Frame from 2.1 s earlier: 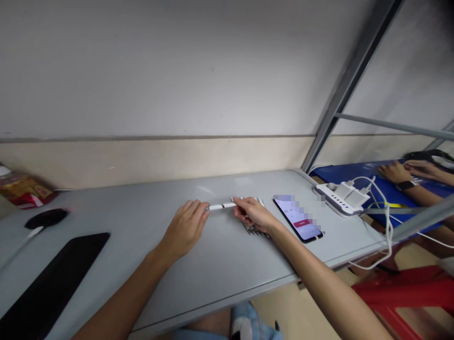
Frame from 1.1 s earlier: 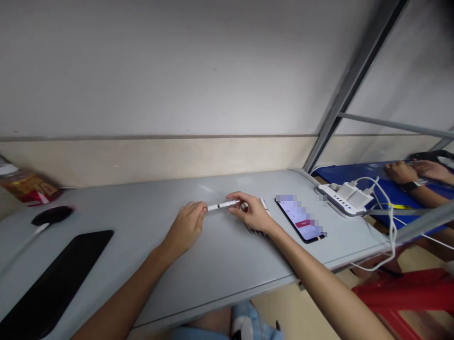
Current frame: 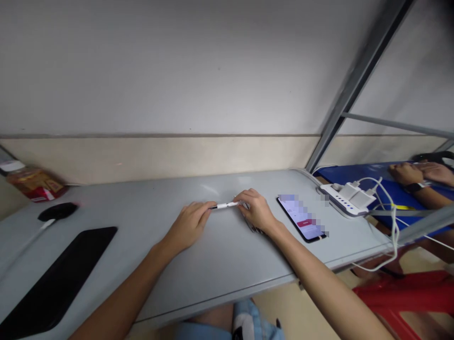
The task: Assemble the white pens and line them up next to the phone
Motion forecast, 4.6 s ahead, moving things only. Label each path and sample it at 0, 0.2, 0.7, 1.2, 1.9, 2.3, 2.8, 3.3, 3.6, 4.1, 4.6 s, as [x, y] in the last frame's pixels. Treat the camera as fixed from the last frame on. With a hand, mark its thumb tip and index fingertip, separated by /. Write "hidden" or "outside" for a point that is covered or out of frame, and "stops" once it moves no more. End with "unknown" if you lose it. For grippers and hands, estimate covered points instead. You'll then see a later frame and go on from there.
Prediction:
white pen with grey grip: [221, 206] [221, 203] [220, 208] [221, 209] [221, 207] [221, 210] [219, 212] [255, 200] [257, 200] [256, 201] [237, 207]
left hand: [210, 211]/[217, 208] [207, 210]/[214, 206] [211, 212]/[214, 211] [212, 212]/[214, 214] [211, 211]/[213, 214] [211, 212]/[213, 216] [201, 213]/[206, 221] [206, 208]/[211, 207] [205, 207]/[207, 209] [182, 195]/[184, 202] [185, 196]/[185, 204]
right hand: [240, 205]/[233, 204] [245, 200]/[238, 200] [236, 207]/[228, 204] [236, 202]/[229, 203] [233, 209]/[233, 209] [236, 205]/[237, 215] [230, 213]/[232, 220] [255, 183]/[251, 181] [257, 181]/[254, 174] [257, 181]/[253, 177] [234, 208]/[228, 194]

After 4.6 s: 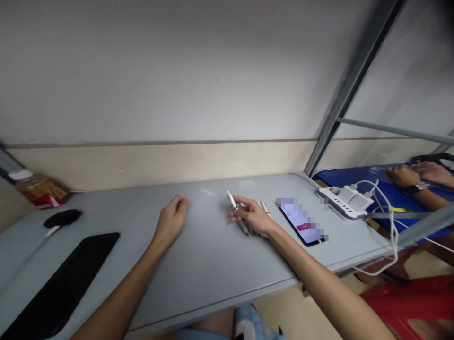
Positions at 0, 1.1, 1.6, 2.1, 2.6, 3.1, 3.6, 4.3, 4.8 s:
bunch of white pens: [254, 221] [254, 221] [254, 221] [254, 221] [251, 214] [241, 219] [221, 230] [206, 215] [217, 205]
left hand: [187, 201]/[187, 209] [196, 204]/[195, 212] [198, 205]/[197, 212] [199, 206]/[198, 213] [200, 207]/[198, 214] [203, 208]/[201, 217] [199, 207]/[200, 213] [217, 222]/[214, 201] [227, 208]/[224, 198]
right hand: [234, 213]/[228, 199] [238, 219]/[238, 206] [242, 218]/[239, 206] [238, 223]/[238, 210] [236, 219]/[243, 200] [242, 217]/[240, 201] [231, 223]/[225, 214] [211, 222]/[215, 193] [210, 217]/[215, 195]

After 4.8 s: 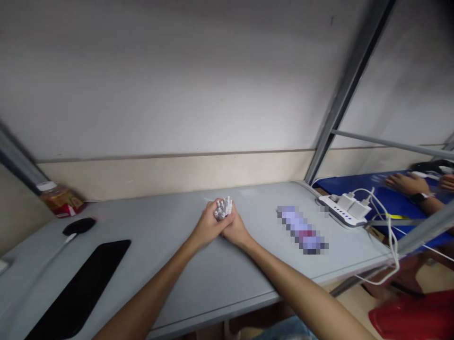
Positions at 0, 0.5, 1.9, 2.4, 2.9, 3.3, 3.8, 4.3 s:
bunch of white pens: [223, 212] [218, 218] [203, 233] [201, 237] [204, 235] stops
white pen with grey grip: hidden hidden [224, 231] [225, 236] [233, 220] [234, 207] [228, 210] [225, 214]
left hand: [231, 216]/[228, 206] [230, 210]/[226, 210] [209, 211]/[210, 209] [210, 211]/[210, 213] [218, 217]/[218, 214] [216, 214]/[218, 211] [220, 215]/[223, 216] [214, 216]/[215, 224]
right hand: [216, 224]/[220, 203] [209, 233]/[211, 221] [217, 229]/[217, 228] [220, 238]/[218, 238] [225, 211]/[225, 208] [234, 202]/[235, 202] [238, 202]/[238, 214] [237, 212]/[237, 219]

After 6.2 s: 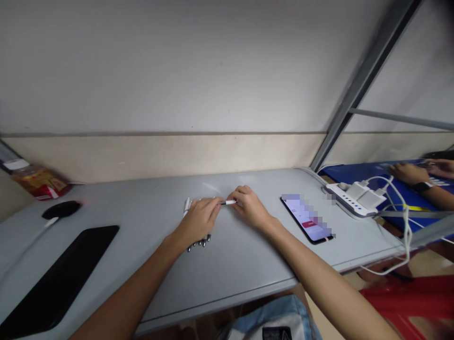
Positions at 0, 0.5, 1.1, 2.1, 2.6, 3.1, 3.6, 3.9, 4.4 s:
white pen with grey grip: [225, 202] [220, 195] [224, 205] [222, 201] [222, 200] [223, 207] [225, 202] [255, 188] [258, 191]
left hand: [220, 206]/[225, 206] [213, 200]/[219, 199] [220, 205]/[222, 209] [218, 203]/[218, 199] [216, 200]/[217, 202] [219, 209]/[218, 214] [215, 205]/[215, 208] [212, 206]/[213, 198] [214, 212]/[216, 203]
right hand: [234, 203]/[229, 203] [240, 191]/[239, 190] [229, 206]/[224, 205] [229, 202]/[227, 204] [230, 202]/[227, 204] [228, 208]/[228, 210] [231, 203]/[231, 204] [254, 176]/[250, 178] [257, 176]/[255, 166]

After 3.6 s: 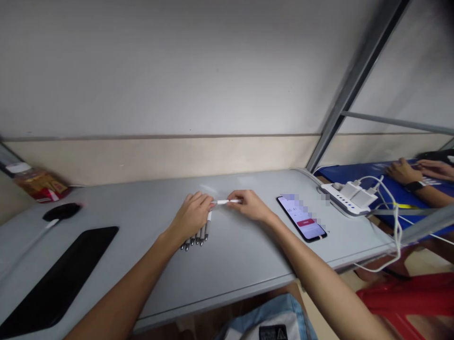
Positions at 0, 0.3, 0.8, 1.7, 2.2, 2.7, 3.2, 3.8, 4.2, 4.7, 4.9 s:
white pen with grey grip: [221, 202] [250, 188] [254, 191] [252, 193] [250, 208] [257, 217] [259, 223] stops
white pen with grey grip: [208, 221] [208, 221] [208, 221] [208, 221] [211, 220] [213, 221] [217, 214] [219, 199] [214, 200] [218, 199] [219, 200]
left hand: [212, 205]/[212, 208] [209, 206]/[210, 198] [211, 212]/[213, 204] [214, 214]/[216, 206] [216, 215]/[218, 214] [220, 220]/[218, 222] [219, 213]/[222, 212] [211, 204]/[213, 206] [201, 204]/[205, 210] [211, 205]/[212, 208] [210, 205]/[213, 206]
right hand: [227, 203]/[228, 205] [250, 177]/[246, 178] [253, 176]/[251, 167] [250, 178]/[249, 172] [241, 195]/[240, 194] [249, 203]/[249, 198] [225, 212]/[221, 207] [232, 195]/[233, 209] [228, 198]/[230, 206] [228, 200]/[229, 198] [229, 201]/[229, 200]

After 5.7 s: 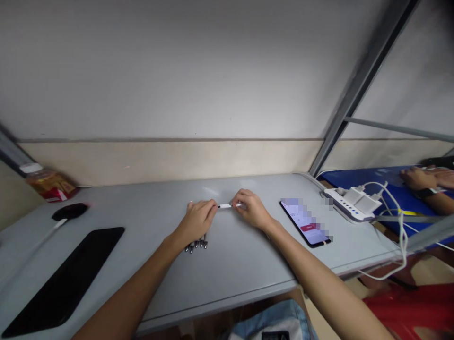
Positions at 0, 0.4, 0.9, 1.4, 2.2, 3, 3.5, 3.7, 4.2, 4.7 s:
left hand: [216, 208]/[217, 214] [212, 206]/[218, 205] [216, 208]/[218, 211] [216, 208]/[218, 210] [215, 208]/[218, 210] [214, 207]/[217, 208] [215, 208]/[219, 209] [214, 207]/[218, 210] [214, 207]/[216, 213] [206, 207]/[208, 216]
right hand: [239, 207]/[233, 208] [246, 201]/[240, 199] [234, 207]/[228, 203] [233, 201]/[233, 210] [234, 203]/[236, 213] [234, 206]/[234, 206] [234, 206]/[235, 208] [233, 210]/[232, 204] [232, 206]/[234, 212] [230, 207]/[227, 209]

